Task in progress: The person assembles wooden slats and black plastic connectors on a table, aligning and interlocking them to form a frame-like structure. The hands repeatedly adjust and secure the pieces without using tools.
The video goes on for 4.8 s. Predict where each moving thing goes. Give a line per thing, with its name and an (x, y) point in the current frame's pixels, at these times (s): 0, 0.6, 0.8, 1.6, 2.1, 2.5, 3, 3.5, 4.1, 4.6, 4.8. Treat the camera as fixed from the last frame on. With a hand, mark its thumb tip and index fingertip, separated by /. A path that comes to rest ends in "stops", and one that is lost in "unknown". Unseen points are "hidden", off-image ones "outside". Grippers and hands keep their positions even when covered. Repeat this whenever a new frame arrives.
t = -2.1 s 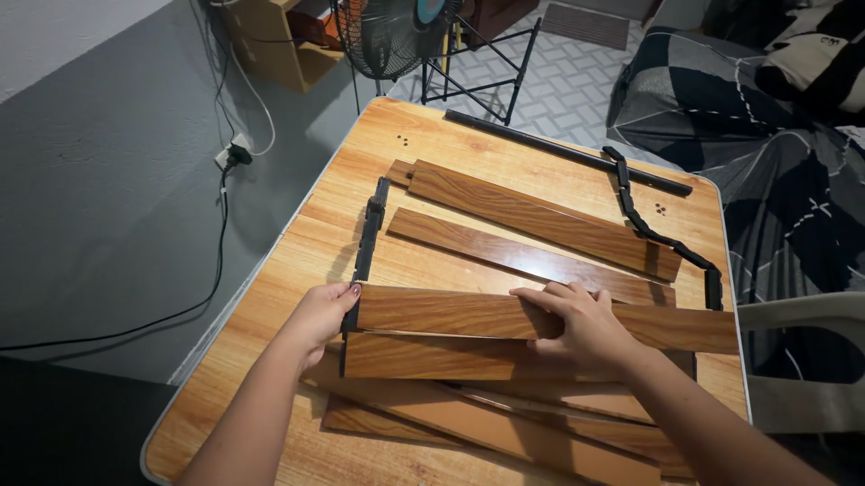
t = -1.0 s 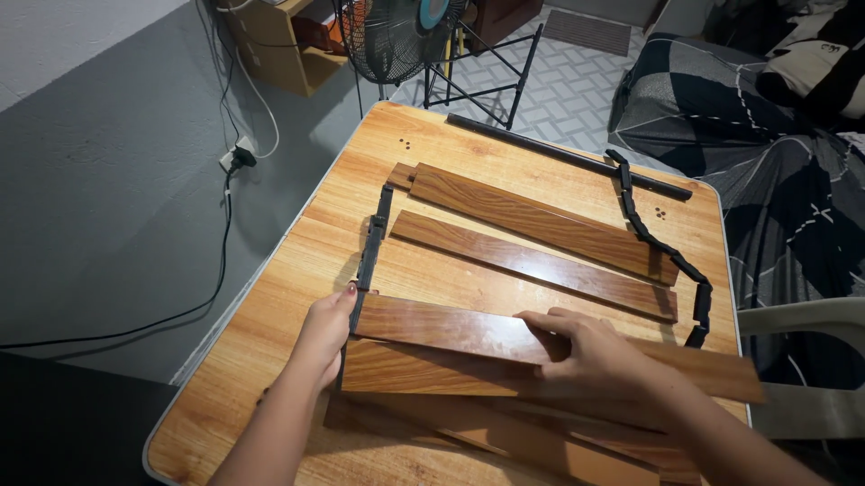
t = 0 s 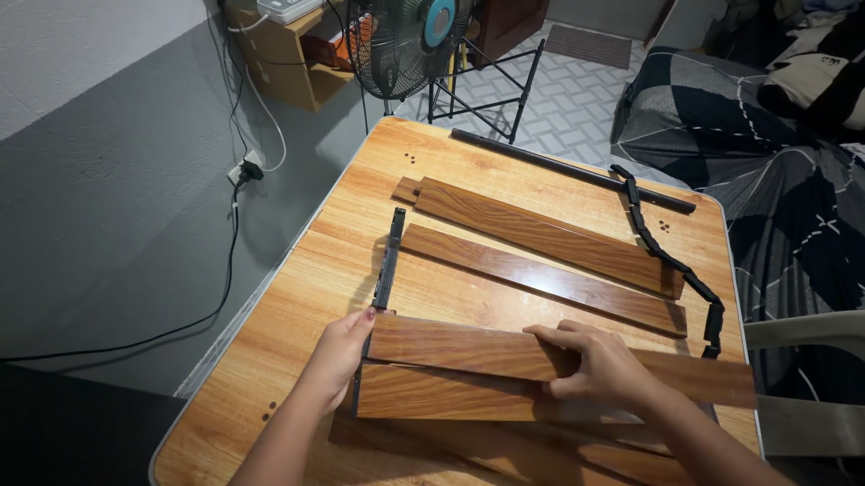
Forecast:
wooden slat: (554, 359) (552, 362) (548, 355) (501, 339) (500, 324) (478, 331) (500, 321) (505, 313) (508, 313) (486, 313) (486, 314)
wooden slat: (520, 400) (521, 404) (520, 403) (497, 383) (495, 365) (465, 374) (475, 370) (478, 363) (484, 362) (469, 359) (472, 362)
black plastic connector chain: (384, 283) (379, 291) (376, 287) (385, 254) (488, 194) stops
black plastic connector chain: (673, 263) (673, 263) (673, 263) (673, 263) (663, 246) (651, 253) (685, 257) (711, 263) (718, 263) (686, 255) (689, 253)
left hand: (370, 311)/(394, 318) (343, 290)/(365, 299) (319, 306)/(390, 319) (384, 314)/(353, 316) (534, 327)/(523, 291) (546, 351)/(539, 308) (550, 348)/(546, 301) (553, 342)/(553, 293) (557, 349)/(551, 300) (569, 300)/(555, 305) (566, 299)/(554, 306)
right hand: (549, 392)/(527, 328) (543, 393)/(525, 329) (544, 386)/(517, 322) (648, 345)/(648, 315) (679, 341)/(677, 333) (652, 346)/(637, 351) (684, 334)/(667, 339) (698, 335)/(681, 336) (712, 334)/(692, 328) (684, 329)/(666, 322) (695, 329)/(668, 315)

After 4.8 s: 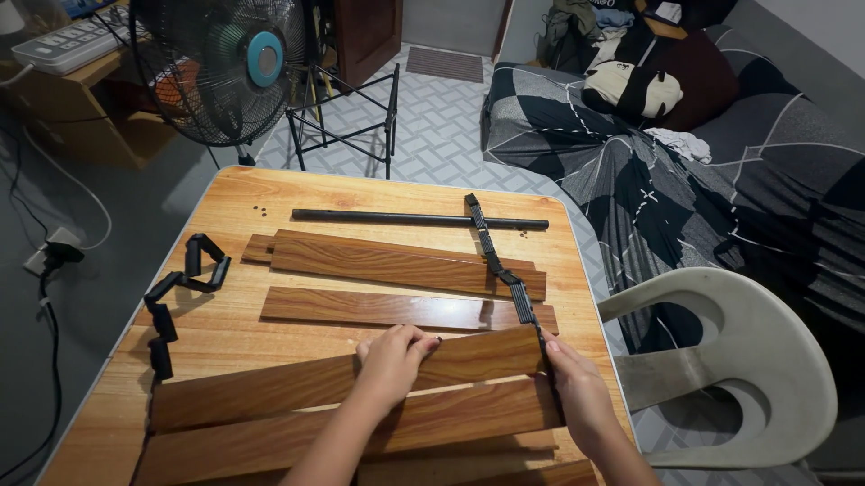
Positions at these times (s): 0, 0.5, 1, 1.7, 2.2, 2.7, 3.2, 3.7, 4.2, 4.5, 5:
wooden slat: (351, 378) (360, 380) (381, 377) (381, 366) (394, 369) (402, 330) (406, 314) (417, 325) (404, 377) (385, 394) (383, 466)
wooden slat: (351, 432) (360, 433) (383, 430) (380, 422) (390, 423) (405, 375) (419, 362) (429, 382) (408, 456) (386, 463) outside
black plastic connector chain: (161, 313) (161, 313) (178, 317) (156, 307) (156, 319) (160, 307) (157, 311) (159, 320) (152, 356) (152, 363) (179, 390)
black plastic connector chain: (514, 282) (518, 281) (523, 279) (529, 278) (537, 284) (524, 262) (520, 256) (514, 268) (516, 320) (529, 330) (546, 354)
wooden slat: hidden hidden hidden hidden hidden hidden hidden (310, 300) (387, 292) (399, 298) (399, 298)
wooden slat: (406, 311) (406, 311) (406, 311) (406, 311) (406, 311) (406, 311) (406, 311) (397, 273) (409, 260) (415, 263) (415, 263)
wooden slat: outside outside outside outside outside outside (430, 400) (421, 360) (412, 323) stops
wooden slat: (459, 451) (459, 451) (459, 451) (459, 451) (459, 451) (459, 451) (429, 402) (397, 352) (366, 302) (398, 312) (398, 312)
left hand: (432, 339)/(425, 347) (426, 335)/(423, 336) (175, 387)/(176, 409) (165, 360)/(157, 383) (179, 370)/(192, 377) (182, 338)/(202, 347) (168, 335)/(202, 341) (144, 349)/(176, 362) (96, 406)/(144, 400) (102, 420)/(134, 421) (168, 477)/(184, 460)
right hand: (551, 342)/(530, 330) (531, 353)/(530, 341) (563, 329)/(555, 348) (572, 330)/(573, 354) (595, 341)/(592, 364) (416, 482)/(416, 434) (434, 413)/(402, 385) (443, 375)/(429, 344) (469, 364)/(470, 333) (535, 372)/(537, 355) (594, 439)/(585, 419)

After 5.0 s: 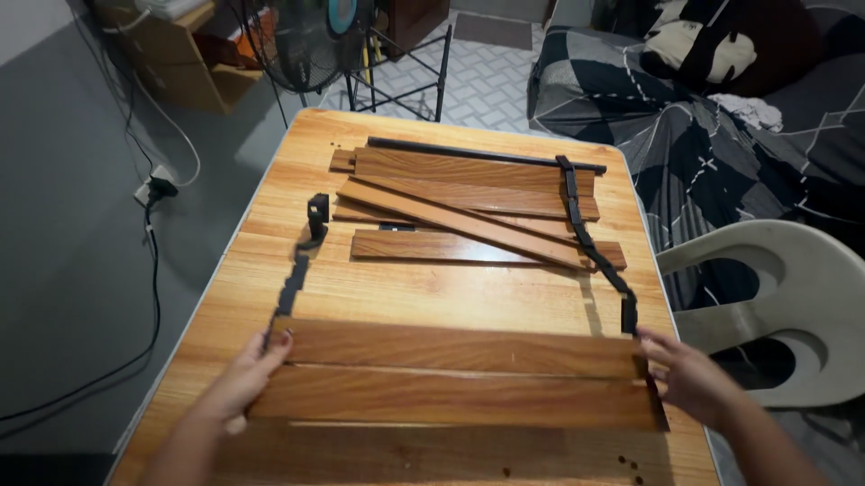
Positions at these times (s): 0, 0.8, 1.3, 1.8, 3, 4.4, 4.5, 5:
wooden slat: (457, 351) (467, 438) (468, 436) (460, 449) (485, 429) (483, 437) (481, 435) (463, 420)
wooden slat: (457, 398) outside (450, 479) outside (490, 464) (472, 485) (429, 475) (444, 475)
black plastic connector chain: (297, 271) (308, 326) (318, 315) (314, 324) (319, 329) (318, 324) (318, 320) (321, 330)
black plastic connector chain: (604, 267) (609, 311) (617, 292) (619, 305) stops
left hand: (290, 339)/(294, 335) (313, 419)/(267, 396) (360, 419)/(302, 380) (339, 427)/(298, 393) (272, 404)/(279, 438) (336, 447)/(310, 407) (301, 406)/(287, 386) (327, 357)/(306, 378)
right hand: (643, 342)/(633, 332) (635, 422)/(668, 392) (600, 409)/(640, 382) (571, 437)/(591, 391) (533, 476)/(523, 450) outside/(522, 466) (517, 467)/(520, 430) (469, 316)/(463, 281)

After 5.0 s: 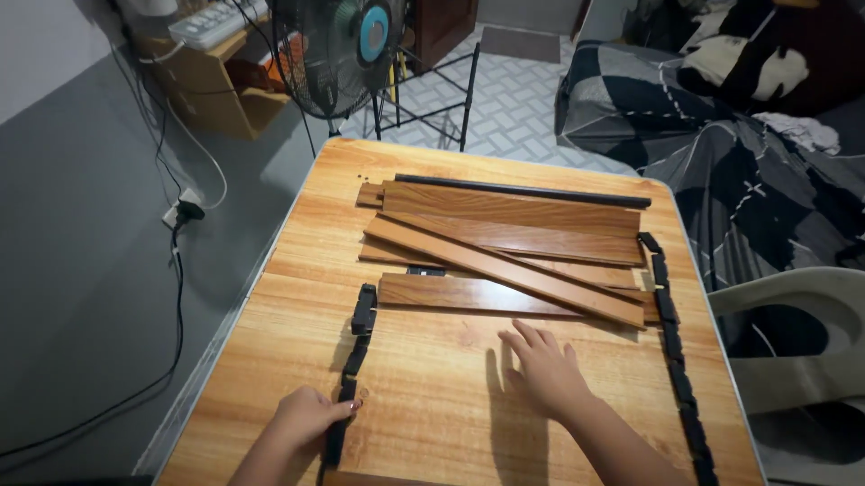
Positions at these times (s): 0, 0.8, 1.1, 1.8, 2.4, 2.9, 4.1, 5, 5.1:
black plastic connector chain: (350, 381) (344, 351) (341, 356) (344, 371) (344, 381) stops
wooden slat: (503, 270) (505, 269) (515, 268) (574, 421) (550, 447) (551, 456) (547, 474) (548, 466) (548, 464)
left hand: (354, 409)/(332, 431) (347, 377)/(343, 375) (338, 370)/(341, 364) (329, 393)/(333, 389) (331, 411)/(332, 406) (334, 414)/(333, 411) (331, 417)/(330, 413) stops
right hand: (510, 376)/(503, 335) (519, 288)/(523, 263) (529, 285)/(532, 278) (574, 403)/(599, 435) (539, 428)/(574, 451) (534, 431)/(570, 467) outside/(479, 423) outside/(478, 423) outside/(480, 420)

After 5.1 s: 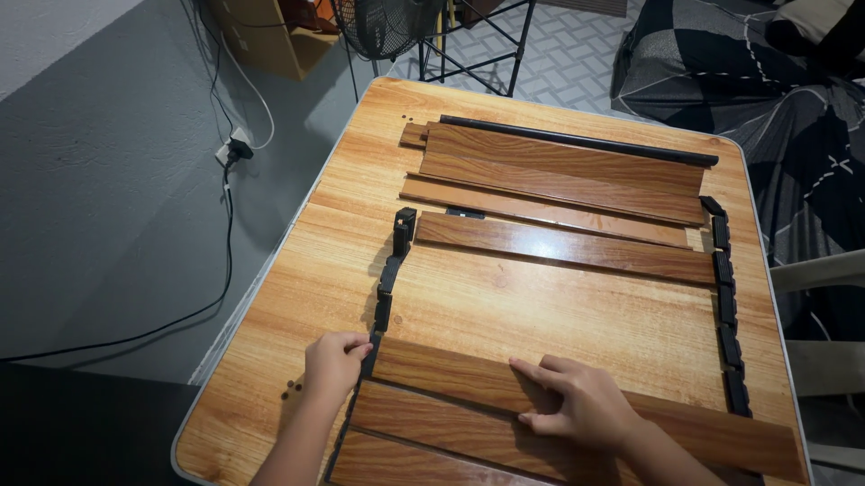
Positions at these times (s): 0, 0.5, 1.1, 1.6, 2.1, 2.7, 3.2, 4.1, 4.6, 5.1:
wooden slat: (574, 402) (582, 403) (575, 413) (563, 396) (573, 389) (585, 388) (584, 382) (588, 382) (590, 363) (606, 368)
left hand: (368, 347)/(370, 340) (367, 355)/(372, 339) (371, 358)/(376, 343) (372, 355)/(374, 343) (356, 305)/(393, 339) (374, 289)/(440, 342) (375, 287)/(440, 332) (376, 311)/(403, 313) (372, 273)/(446, 330) (381, 288)/(442, 335)
right hand: (524, 419)/(510, 356) (515, 415)/(501, 349) (501, 423)/(498, 358) (508, 415)/(499, 355) (513, 405)/(497, 349) (528, 401)/(509, 340) (510, 413)/(513, 342) (519, 391)/(510, 347) (508, 390)/(508, 328) (527, 398)/(513, 326)

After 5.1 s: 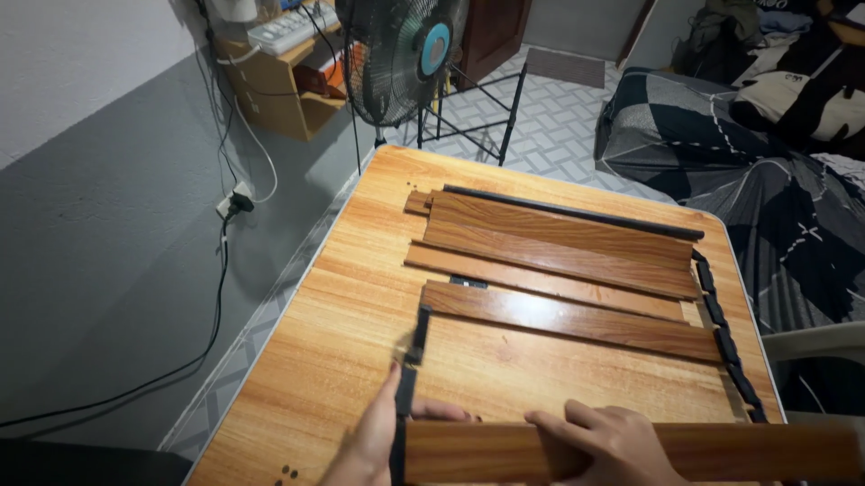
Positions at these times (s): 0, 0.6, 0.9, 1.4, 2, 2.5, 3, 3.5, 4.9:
wooden slat: (622, 454) (622, 449) (610, 442) (610, 446) (574, 391) (592, 374) (623, 438) (630, 460) (590, 452)
left hand: (391, 363)/(454, 416) (396, 363)/(441, 415) (397, 364)/(443, 413) (386, 356)/(420, 397) (384, 372)/(406, 400) (493, 413)/(488, 410) (488, 449)/(493, 438) (355, 351)/(370, 377) (400, 401)/(395, 437)
right hand: (541, 484)/(524, 404) outside/(531, 406) (552, 482)/(528, 399) (563, 471)/(537, 415) (595, 387)/(577, 423) (642, 308)/(631, 333) (589, 448)/(609, 348) (508, 473)/(476, 400) (492, 475)/(454, 403)

